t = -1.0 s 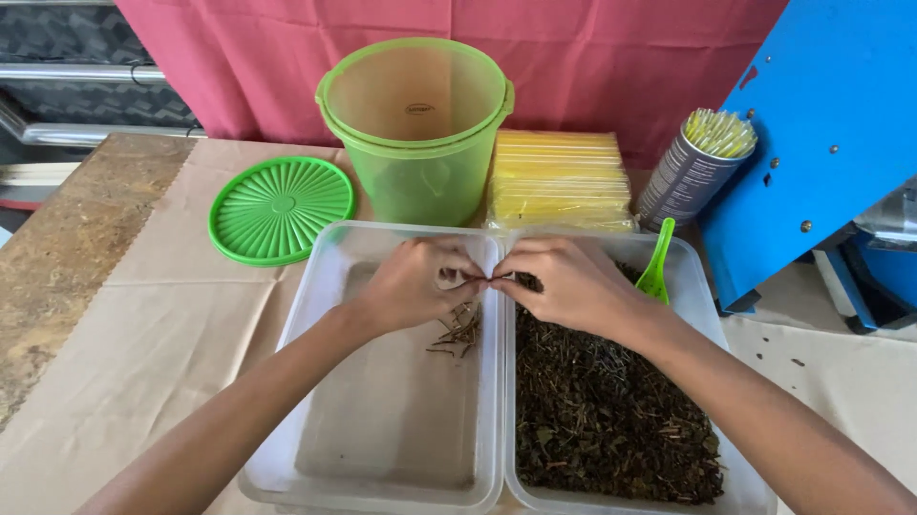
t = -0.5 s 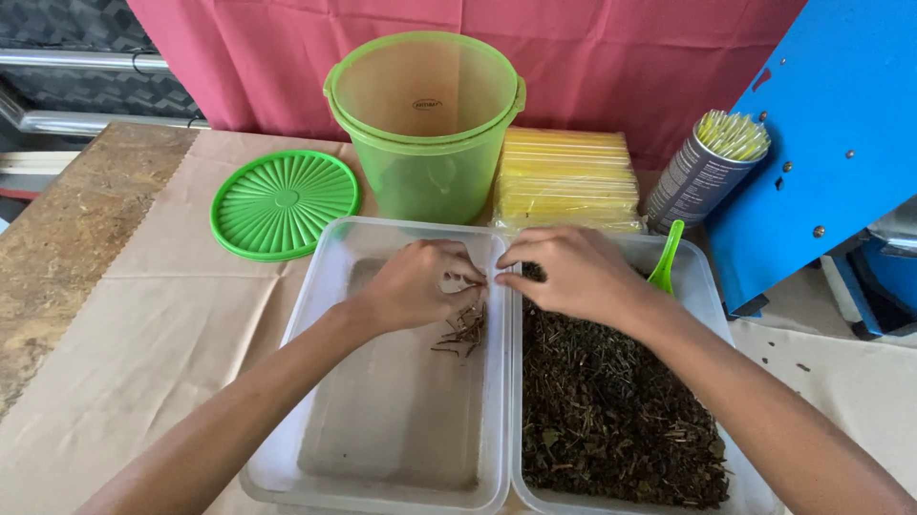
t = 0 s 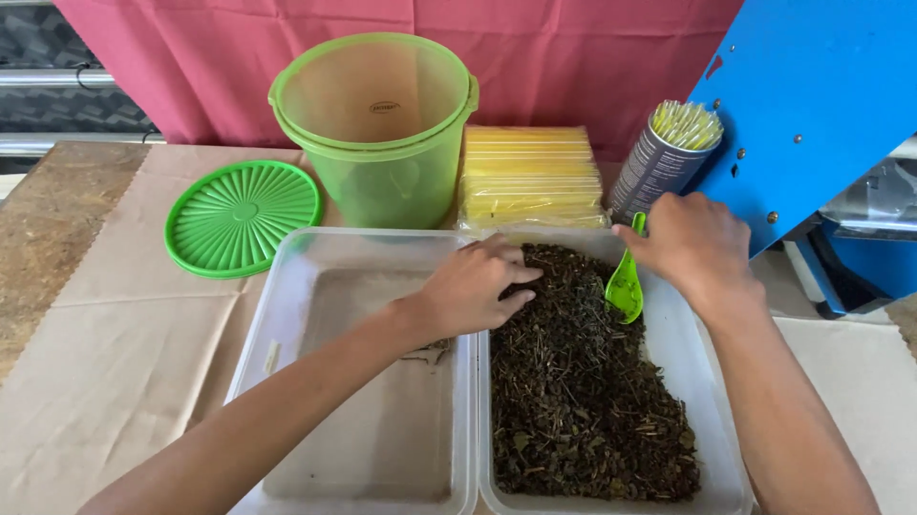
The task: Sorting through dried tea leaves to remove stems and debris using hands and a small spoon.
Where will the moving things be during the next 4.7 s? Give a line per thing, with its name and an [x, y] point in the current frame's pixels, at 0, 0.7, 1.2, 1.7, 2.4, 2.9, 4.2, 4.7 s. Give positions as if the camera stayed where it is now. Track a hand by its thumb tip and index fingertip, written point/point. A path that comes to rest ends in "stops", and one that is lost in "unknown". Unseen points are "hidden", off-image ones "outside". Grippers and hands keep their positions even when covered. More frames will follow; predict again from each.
small green plastic spoon: [626, 278] [621, 263] [605, 248] [603, 265] [602, 375] [583, 425] [585, 443] [551, 413]
thin dark tea stem: hidden [538, 271] [543, 262] [530, 257] [513, 252] stops
left hand: [529, 292]/[537, 278] [539, 277]/[543, 273] [535, 263]/[544, 258] [533, 259]/[540, 262] [514, 255]/[515, 268] [517, 257]/[518, 269] stops
right hand: [625, 236]/[658, 240] [608, 249]/[625, 245] [598, 239]/[612, 259] [585, 263]/[571, 253] [597, 399]/[589, 392] [577, 451]/[562, 452] [602, 460]/[589, 465] [562, 417]/[560, 426]

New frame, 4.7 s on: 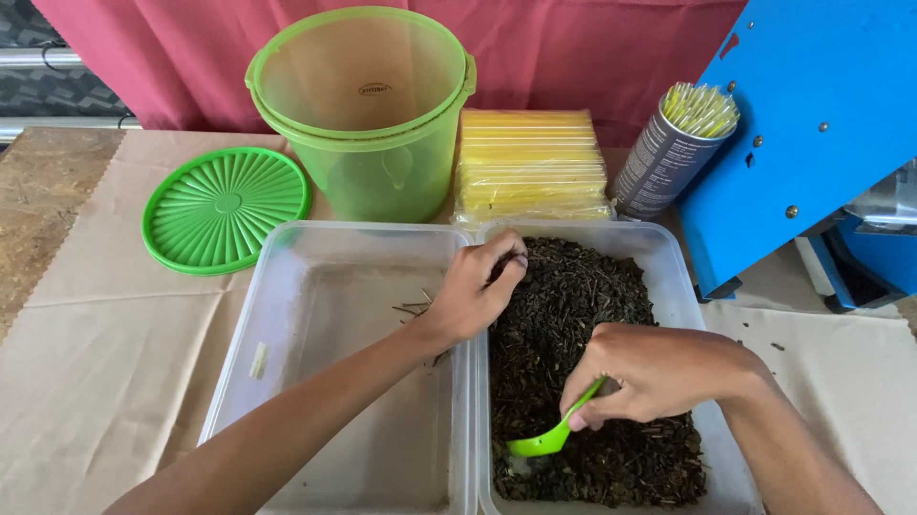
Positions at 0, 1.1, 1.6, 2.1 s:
small green plastic spoon: [556, 432] [606, 278] [653, 253] [648, 269]
right hand: [566, 428]/[563, 435] [636, 288]/[614, 278] [680, 258]/[668, 240] [662, 262]/[650, 261]

